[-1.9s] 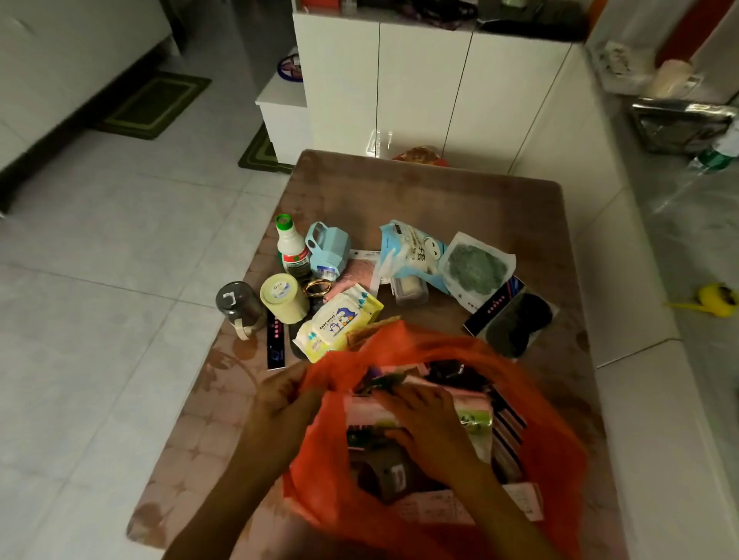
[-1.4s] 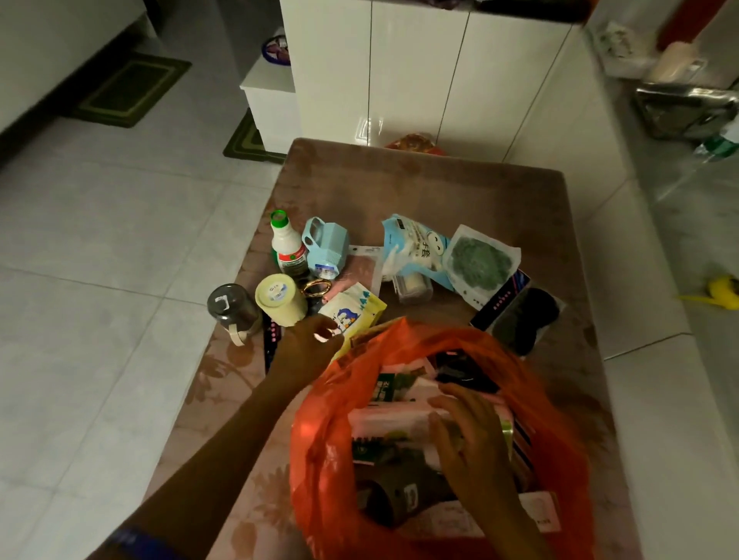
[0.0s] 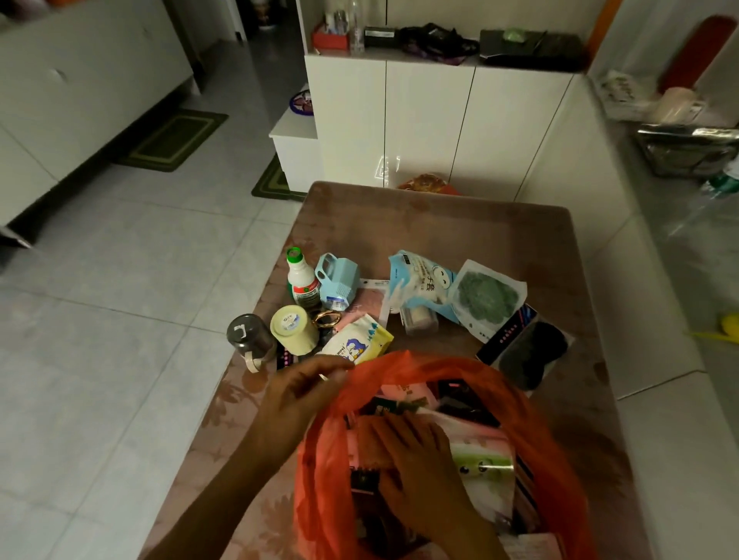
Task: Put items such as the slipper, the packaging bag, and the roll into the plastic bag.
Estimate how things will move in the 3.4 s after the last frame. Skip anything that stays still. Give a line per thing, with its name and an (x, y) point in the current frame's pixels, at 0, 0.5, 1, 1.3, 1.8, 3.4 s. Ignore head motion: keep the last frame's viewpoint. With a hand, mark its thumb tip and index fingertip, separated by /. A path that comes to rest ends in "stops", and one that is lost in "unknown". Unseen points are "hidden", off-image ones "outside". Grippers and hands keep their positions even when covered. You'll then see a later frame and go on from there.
red plastic bag: (442, 468) (448, 470) (448, 470) (448, 470) (441, 501) (456, 497)
yellow and white wipes pack: (356, 344) (339, 323) (323, 304) (400, 366) (413, 495) (368, 481)
brown woven pad: (375, 439) (423, 402) stops
smoky transparent cup with beige handle: (251, 339) (251, 339) (251, 339) (251, 339) (251, 339) (370, 436)
right hand: (385, 466)/(372, 417) (435, 439)/(430, 434) (467, 502)/(461, 490) (413, 433)/(419, 401) (408, 557)/(413, 464) (642, 461)/(612, 460)

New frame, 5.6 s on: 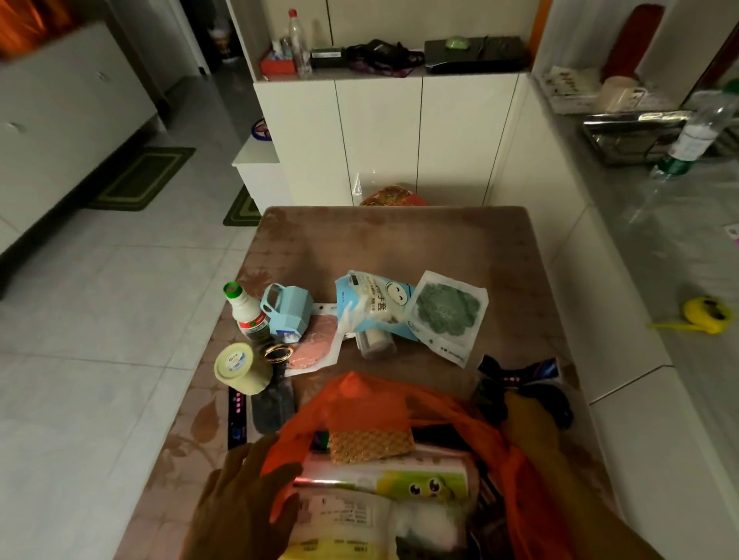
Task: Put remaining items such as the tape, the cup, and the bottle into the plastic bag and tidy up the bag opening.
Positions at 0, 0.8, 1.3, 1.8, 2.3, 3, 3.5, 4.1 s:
red plastic bag: (410, 473) (401, 526) (403, 527) (391, 536) (361, 549) (386, 548) outside (398, 524)
packaged black eye mask: (523, 393) (339, 534) (345, 530) (332, 498) outside stops
left hand: (282, 553)/(294, 498) (254, 465)/(257, 448) (254, 477)/(260, 464) (242, 481)/(228, 449) (207, 471)/(219, 496) (240, 510)/(265, 486) (158, 380)/(218, 414) (158, 443)/(200, 466)
right hand: (508, 401)/(506, 397) outside/(312, 527) (319, 525)/(326, 470) (343, 484)/(354, 441) (452, 520)/(460, 520) (478, 531)/(475, 538) (641, 405)/(690, 413) (438, 424)/(451, 387)

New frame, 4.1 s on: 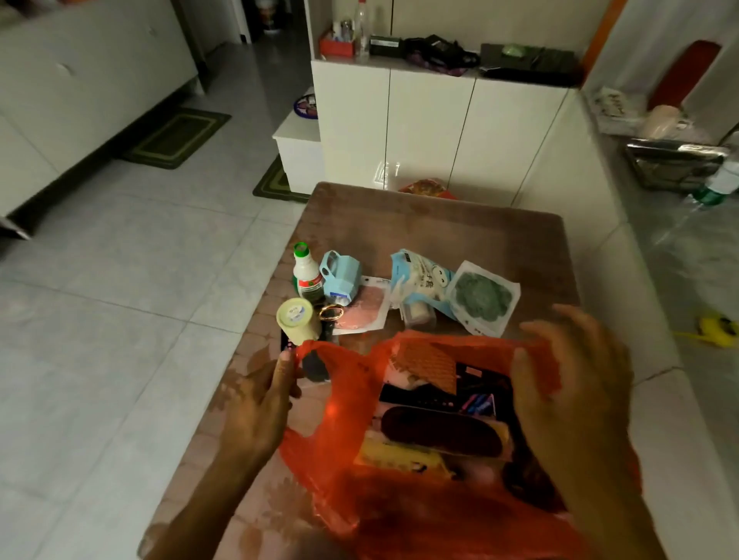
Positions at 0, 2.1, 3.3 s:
red plastic bag: (450, 450) (448, 455) (436, 443)
cream cup with gold ring handle: (299, 321) (541, 383) (405, 394)
left hand: (285, 350)/(304, 378) (420, 487)/(419, 478) (315, 351)/(300, 318)
right hand: (528, 355)/(534, 333) (504, 419)/(513, 393) (428, 455)/(410, 435)

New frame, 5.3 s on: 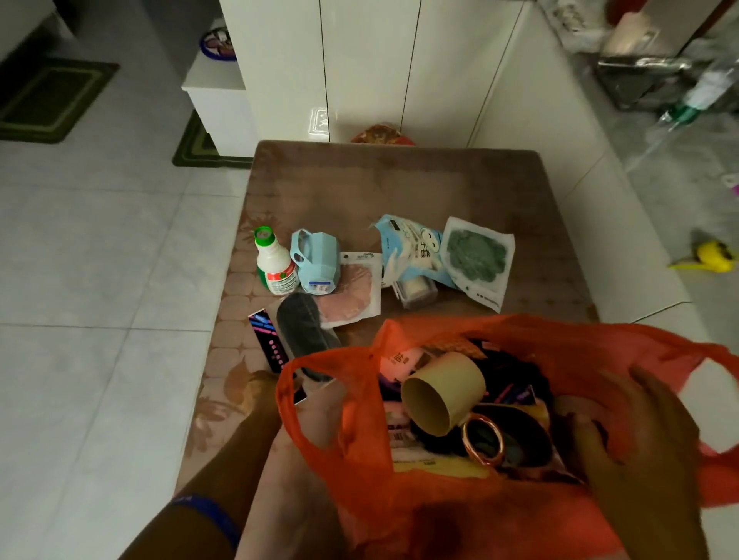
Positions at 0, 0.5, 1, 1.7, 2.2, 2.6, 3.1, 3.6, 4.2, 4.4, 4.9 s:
red plastic bag: (491, 445) (521, 454) (561, 466) (576, 446) (580, 419) (576, 471) (524, 468) (572, 496) (545, 424) (490, 408) (469, 379)
packaged black eye mask: hidden hidden (404, 275) (639, 437) (639, 437) (639, 437) (639, 437) hidden hidden hidden hidden
blue and white disposable gloves pack: (412, 251) (412, 251) (412, 251) (412, 251) (421, 234) (403, 289) (489, 414) (523, 438) (490, 427) stops
lint roller with clear cover: (415, 290) (415, 290) (415, 290) (415, 290) (415, 290) (415, 290) (415, 290) (415, 290) (415, 290) (409, 271) (403, 269)

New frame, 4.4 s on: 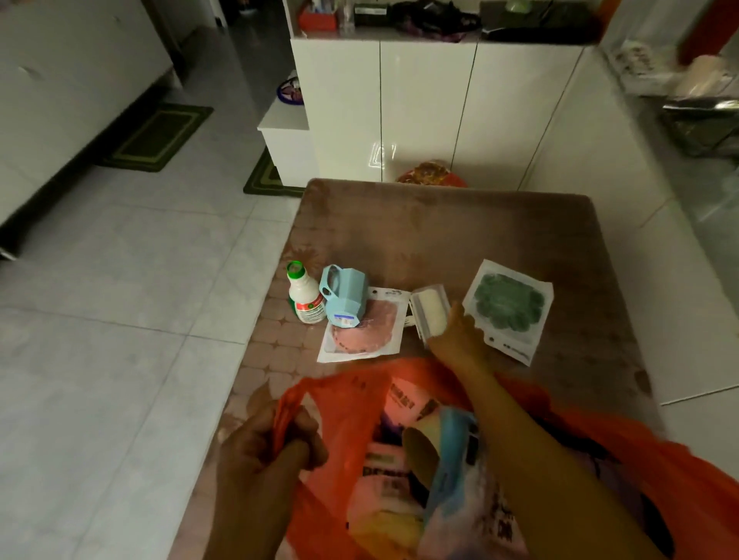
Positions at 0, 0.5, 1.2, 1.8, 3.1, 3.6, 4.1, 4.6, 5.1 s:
red plastic bag: (479, 473) (461, 439) (552, 540) (536, 554) (476, 435) (490, 540) outside (543, 551) (556, 515)
lint roller with clear cover: (431, 313) (427, 309) (526, 393) (421, 514) (438, 505) stops
packaged green flower-shaped mat: (508, 305) (508, 305) (508, 305) (508, 305) (519, 307) (536, 384) (567, 529) (595, 510) (595, 510)
left hand: (295, 452)/(315, 434) (311, 471)/(337, 448) (325, 419)/(367, 430) (358, 460)/(395, 482) (393, 412)/(407, 400) (370, 415)/(394, 386) (405, 474)/(428, 425) (369, 460)/(410, 456) (316, 298)/(303, 262)
right hand: (425, 341)/(454, 305) (416, 338)/(449, 307) (539, 471)/(575, 388) (400, 524)/(419, 453) (535, 320)/(530, 314) unknown

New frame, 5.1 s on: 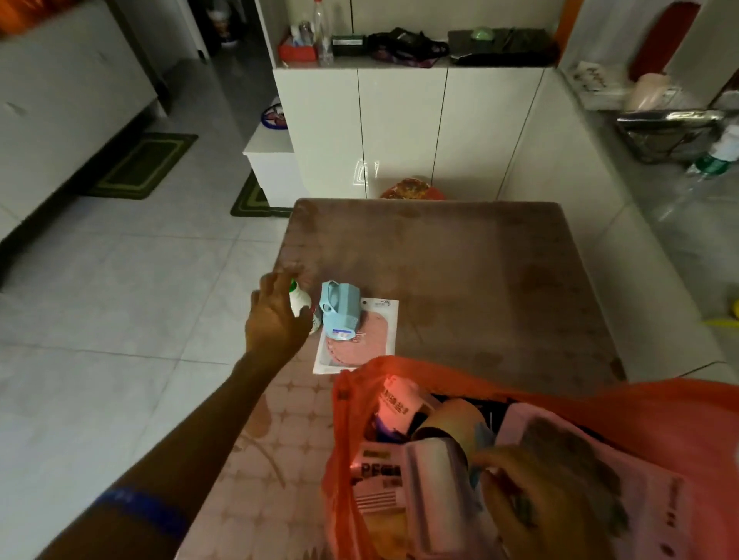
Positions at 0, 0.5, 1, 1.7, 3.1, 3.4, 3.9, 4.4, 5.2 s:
red plastic bag: (525, 473) (525, 473) (525, 473) (548, 511) (488, 469) stops
white bottle with green cap: (303, 305) (301, 315) (408, 397) (432, 434) (342, 416) stops
light blue faceted cup: (341, 309) (341, 309) (341, 309) (341, 309) (342, 298) (352, 303) (515, 422) (514, 448) (516, 453)
left hand: (308, 308)/(294, 276) (295, 305)/(293, 292) (403, 390)/(393, 352) (352, 446)/(341, 423) (337, 297)/(312, 283) (349, 304)/(344, 298) (482, 471)/(489, 446) (382, 285)/(384, 283) (345, 343)/(345, 338)
right hand: (479, 480)/(457, 474) (491, 500)/(477, 471) (461, 387)/(439, 356) (395, 472)/(420, 408) (407, 438)/(397, 418) (422, 450)/(411, 429) (609, 432)/(621, 390) (508, 478)/(500, 433) (516, 474)/(501, 477)

